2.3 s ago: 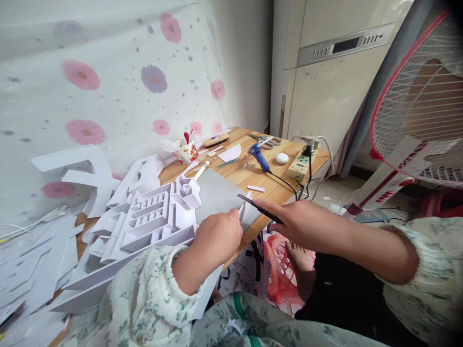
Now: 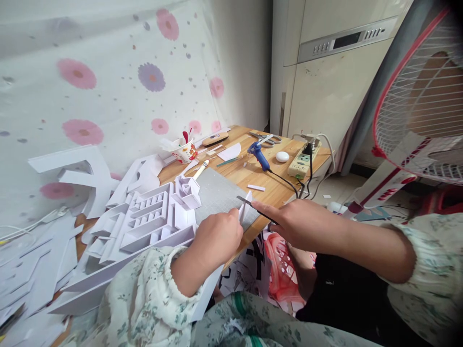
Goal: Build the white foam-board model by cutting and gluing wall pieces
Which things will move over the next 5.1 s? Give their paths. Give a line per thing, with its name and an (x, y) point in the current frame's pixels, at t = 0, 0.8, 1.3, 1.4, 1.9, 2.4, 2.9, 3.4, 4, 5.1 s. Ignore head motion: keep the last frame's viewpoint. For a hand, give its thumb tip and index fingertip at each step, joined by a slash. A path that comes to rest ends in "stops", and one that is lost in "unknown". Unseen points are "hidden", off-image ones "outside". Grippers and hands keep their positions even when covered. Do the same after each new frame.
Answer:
black utility knife: (265, 213) (266, 216) (263, 218) (263, 218) (264, 219) (263, 209) (262, 191) (257, 182) (248, 187) (223, 244)
long white foam-board strip: (218, 266) (219, 267) (219, 267) (218, 266) (219, 267) (217, 258) (210, 256) (203, 247) outside outside
small white foam-board rectangle: hidden hidden hidden hidden (250, 200) (246, 194) (246, 194) (246, 194) (243, 201) (213, 332)
left hand: (232, 221)/(233, 225) (233, 221)/(234, 225) (234, 221)/(233, 224) (234, 221)/(233, 224) (234, 220)/(233, 224) (227, 215)/(226, 219) (221, 208)/(221, 216) (220, 200)/(210, 213) outside/(53, 287) (205, 276)/(232, 279)
right hand: (274, 224)/(253, 203) (273, 229)/(254, 207) (274, 230)/(254, 210) (272, 230)/(254, 211) (271, 230)/(253, 210) (270, 219)/(251, 198) (262, 201)/(249, 180) (258, 192)/(256, 184) (248, 198)/(253, 190) (220, 297)/(222, 268)

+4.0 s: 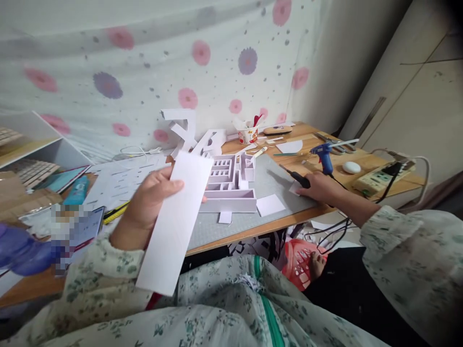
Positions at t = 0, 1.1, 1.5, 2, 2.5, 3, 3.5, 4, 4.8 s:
black utility knife: (301, 180) (292, 203) (291, 202) (275, 214) (247, 215) (241, 202) stops
long white foam-board strip: (176, 222) (230, 270) (225, 271) (209, 282) (175, 298) (194, 273) stops
small white foam-board rectangle: (296, 189) (291, 237) (284, 237) (261, 243) (224, 240) (216, 217) (215, 217) (212, 217) (210, 214)
left hand: (192, 184)/(199, 179) (273, 216)/(284, 231) (271, 218)/(281, 234) (259, 227)/(265, 240) (215, 244)/(227, 243) (222, 239)/(229, 213) (226, 238)/(234, 211) (226, 239)/(235, 209) (224, 246)/(225, 247)
right hand: (297, 190)/(305, 185) (283, 232)/(284, 219) (276, 233)/(279, 216) (258, 238)/(263, 225) (231, 229)/(243, 228) (231, 211)/(238, 212) (231, 215)/(235, 213) stops

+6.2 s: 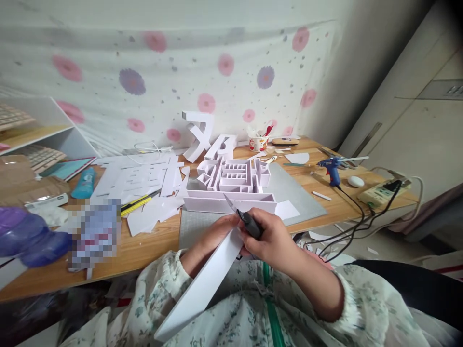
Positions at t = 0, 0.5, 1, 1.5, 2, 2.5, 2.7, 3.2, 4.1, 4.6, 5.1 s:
black utility knife: (250, 224) (269, 224) (271, 226) (271, 230) (275, 230) (275, 231) (278, 225) (290, 213) (294, 206) (294, 208) (292, 209)
long white foam-board strip: (205, 283) (220, 285) (220, 289) (223, 288) (222, 285) (221, 286) (224, 281) (243, 256) (256, 262) stops
small white foam-board rectangle: (239, 234) (247, 238) (250, 243) (251, 245) (242, 240) (241, 242) (239, 238) (251, 227) (257, 220) stops
left hand: (245, 213)/(248, 232) (247, 236)/(255, 218) (249, 235)/(258, 234) (244, 239)/(255, 234) (228, 238)/(247, 230) (226, 240)/(243, 234) (223, 241)/(236, 234) (245, 240)/(247, 226) (248, 216)/(243, 209) (249, 217)/(244, 211) (248, 217)/(244, 215)
right hand: (244, 237)/(243, 232) (254, 232)/(252, 226) (252, 238)/(256, 235) (252, 242)/(257, 240) (253, 239)/(255, 239) (252, 239)/(254, 241) (253, 237)/(254, 235) (264, 227)/(267, 225) (269, 216)/(270, 215) stops

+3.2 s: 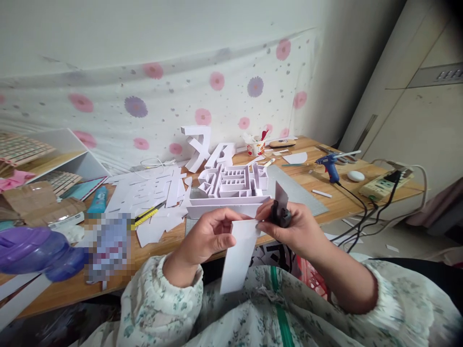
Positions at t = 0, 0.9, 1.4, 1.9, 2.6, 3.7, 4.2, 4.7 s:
black utility knife: (281, 212) (286, 205) (287, 207) (285, 209) (282, 208) (277, 202) (304, 181) (372, 193)
long white foam-board strip: (239, 255) (254, 262) (253, 261) (253, 263) (252, 264) (270, 230) (298, 214) (317, 171)
small white foam-board rectangle: (245, 228) (253, 222) (252, 222) (251, 223) (250, 224) (249, 214) (268, 212) (294, 184)
left hand: (238, 240)/(243, 227) (244, 218)/(240, 212) (244, 219)/(241, 214) (244, 220)/(242, 218) (241, 221)/(240, 218) (240, 215)/(244, 214) (268, 212)/(264, 215) (295, 187)/(294, 187)
right hand: (258, 227)/(261, 225) (263, 217)/(265, 216) (263, 217)/(266, 217) (261, 218)/(265, 218) (259, 217)/(263, 218) (260, 213)/(264, 213) (291, 191)/(298, 192) (350, 186)/(339, 181)

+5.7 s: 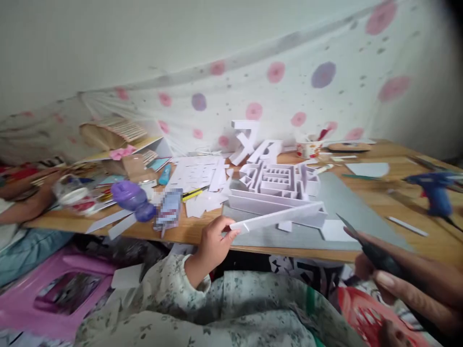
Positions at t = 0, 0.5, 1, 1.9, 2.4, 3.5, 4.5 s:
black utility knife: (387, 264) hidden hidden (316, 243) (306, 239) (245, 274) (240, 270)
long white foam-board strip: (279, 216) (251, 230) (241, 232) (248, 223) (258, 228) (247, 221) (247, 220)
small white foam-board rectangle: (239, 227) (223, 232) (206, 231) (220, 226) (228, 226) (218, 234) (219, 232)
left hand: (236, 228)/(234, 229) (224, 233)/(222, 234) (204, 230)/(203, 232) (218, 225)/(216, 226) (226, 225)/(226, 225) (218, 235)/(216, 238) (217, 234)/(215, 237)

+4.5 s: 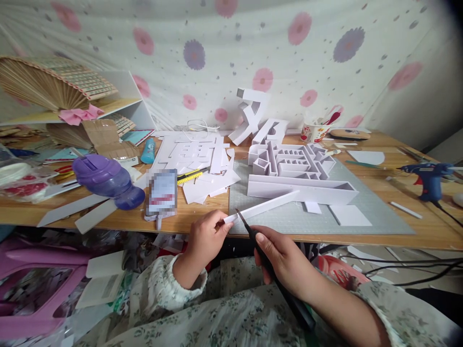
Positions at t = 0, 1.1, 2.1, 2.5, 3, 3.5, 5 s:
black utility knife: (271, 264) (270, 262) (267, 262) (267, 263) (268, 261) (271, 260) (409, 194)
long white foam-board strip: (263, 206) (263, 206) (264, 208) (263, 208) (263, 205) (264, 205) (369, 182)
small white foam-board rectangle: (231, 220) (231, 219) (232, 219) (232, 220) (233, 218) (229, 217) (317, 158)
left hand: (228, 222)/(226, 226) (230, 220)/(227, 224) (229, 221)/(226, 225) (230, 220)/(226, 225) (229, 220)/(225, 225) (227, 219)/(223, 224) (324, 153)/(308, 155)
right hand: (253, 233)/(242, 238) (251, 233)/(242, 238) (249, 233)/(243, 237) (252, 236)/(252, 238) (251, 237)/(255, 245) (247, 235)/(251, 242) (377, 178)/(386, 184)

